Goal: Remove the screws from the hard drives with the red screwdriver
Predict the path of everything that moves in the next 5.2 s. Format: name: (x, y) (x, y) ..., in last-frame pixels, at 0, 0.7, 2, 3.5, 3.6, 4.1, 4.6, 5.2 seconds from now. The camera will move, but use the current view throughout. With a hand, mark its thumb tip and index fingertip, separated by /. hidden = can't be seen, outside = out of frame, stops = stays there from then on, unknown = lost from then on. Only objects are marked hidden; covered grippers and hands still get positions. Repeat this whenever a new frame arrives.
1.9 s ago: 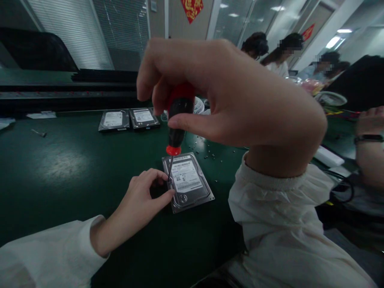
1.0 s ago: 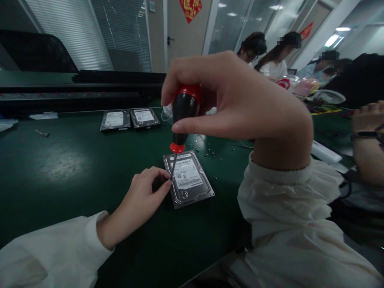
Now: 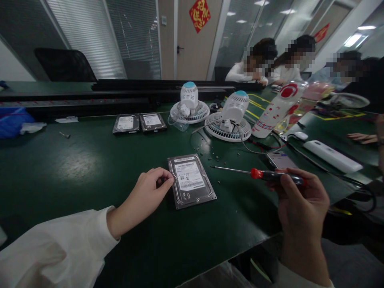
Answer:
red and black screwdriver: (265, 175) (265, 176) (266, 174) hidden (201, 93) (183, 116) (179, 121) (177, 122)
left hand: (172, 178)/(173, 182) (204, 151)/(203, 155) (171, 156)/(171, 159) (176, 164)/(170, 160) (176, 164)/(170, 160) (176, 165)/(169, 160) (179, 168)/(173, 162) (179, 169)/(172, 162)

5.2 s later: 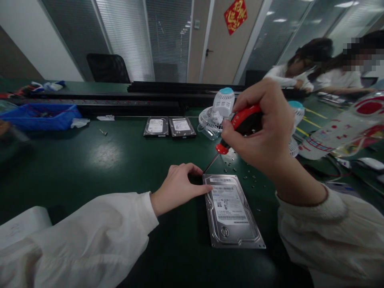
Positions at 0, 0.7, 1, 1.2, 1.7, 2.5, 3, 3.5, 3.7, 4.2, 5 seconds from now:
red and black screwdriver: (228, 140) (224, 140) (224, 137) (224, 136) (224, 137) (222, 138) (223, 140) (223, 141) (224, 142) (220, 142) (223, 140)
right hand: (224, 121)/(237, 114) (216, 122)/(229, 106) (214, 96)/(239, 105) (212, 100)/(233, 107) (214, 110)/(226, 108) (223, 115)/(222, 112) (233, 126)/(219, 114) unknown

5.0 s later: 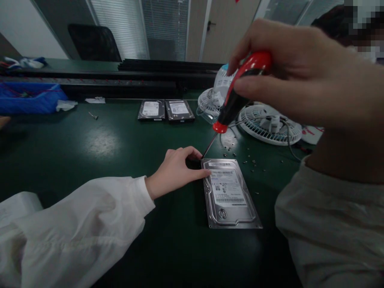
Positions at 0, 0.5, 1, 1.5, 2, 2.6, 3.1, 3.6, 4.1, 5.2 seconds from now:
red and black screwdriver: (226, 115) (229, 116) (233, 116) (233, 113) (237, 114) (237, 114) (238, 116) (234, 115) (233, 116) (295, 97)
left hand: (211, 172)/(202, 161) (211, 172)/(200, 160) (211, 171)/(202, 161) (207, 165)/(202, 161) (195, 159)/(201, 160) (194, 158)/(201, 160) (189, 158)/(201, 160) (190, 159)/(201, 160) (191, 160)/(201, 159) (200, 156)/(200, 159)
right hand: (232, 80)/(233, 80) (233, 72)/(240, 83) (241, 86)/(231, 81) (238, 80)/(228, 79) (239, 87)/(233, 80) (242, 91)/(242, 85) (243, 84)/(239, 86) (242, 98)/(225, 74) (229, 87)/(233, 83) (330, 32)/(308, 35)

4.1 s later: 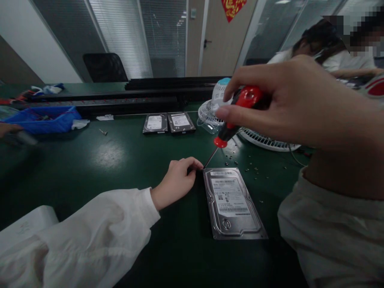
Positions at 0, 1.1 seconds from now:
red and black screwdriver: (226, 133) (277, 115)
left hand: (193, 170)/(202, 169) (201, 166)/(202, 169)
right hand: (218, 111)/(224, 104) (290, 72)/(281, 66)

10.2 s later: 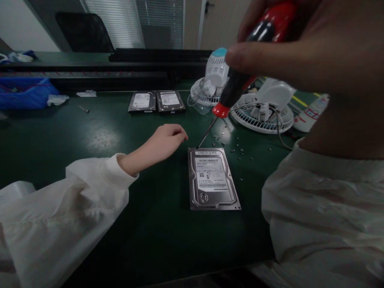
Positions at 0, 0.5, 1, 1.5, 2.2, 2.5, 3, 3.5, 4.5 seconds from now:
red and black screwdriver: hidden (214, 100) (213, 100) (209, 101) (205, 100) (208, 102) (210, 100) (212, 102) hidden
left hand: (181, 135)/(186, 141) (181, 148)/(190, 149) (181, 148)/(190, 149) (182, 148)/(190, 149) (182, 149)/(189, 149) (182, 149)/(189, 149) (182, 148)/(189, 149) (182, 148)/(189, 149) (188, 148)/(188, 150)

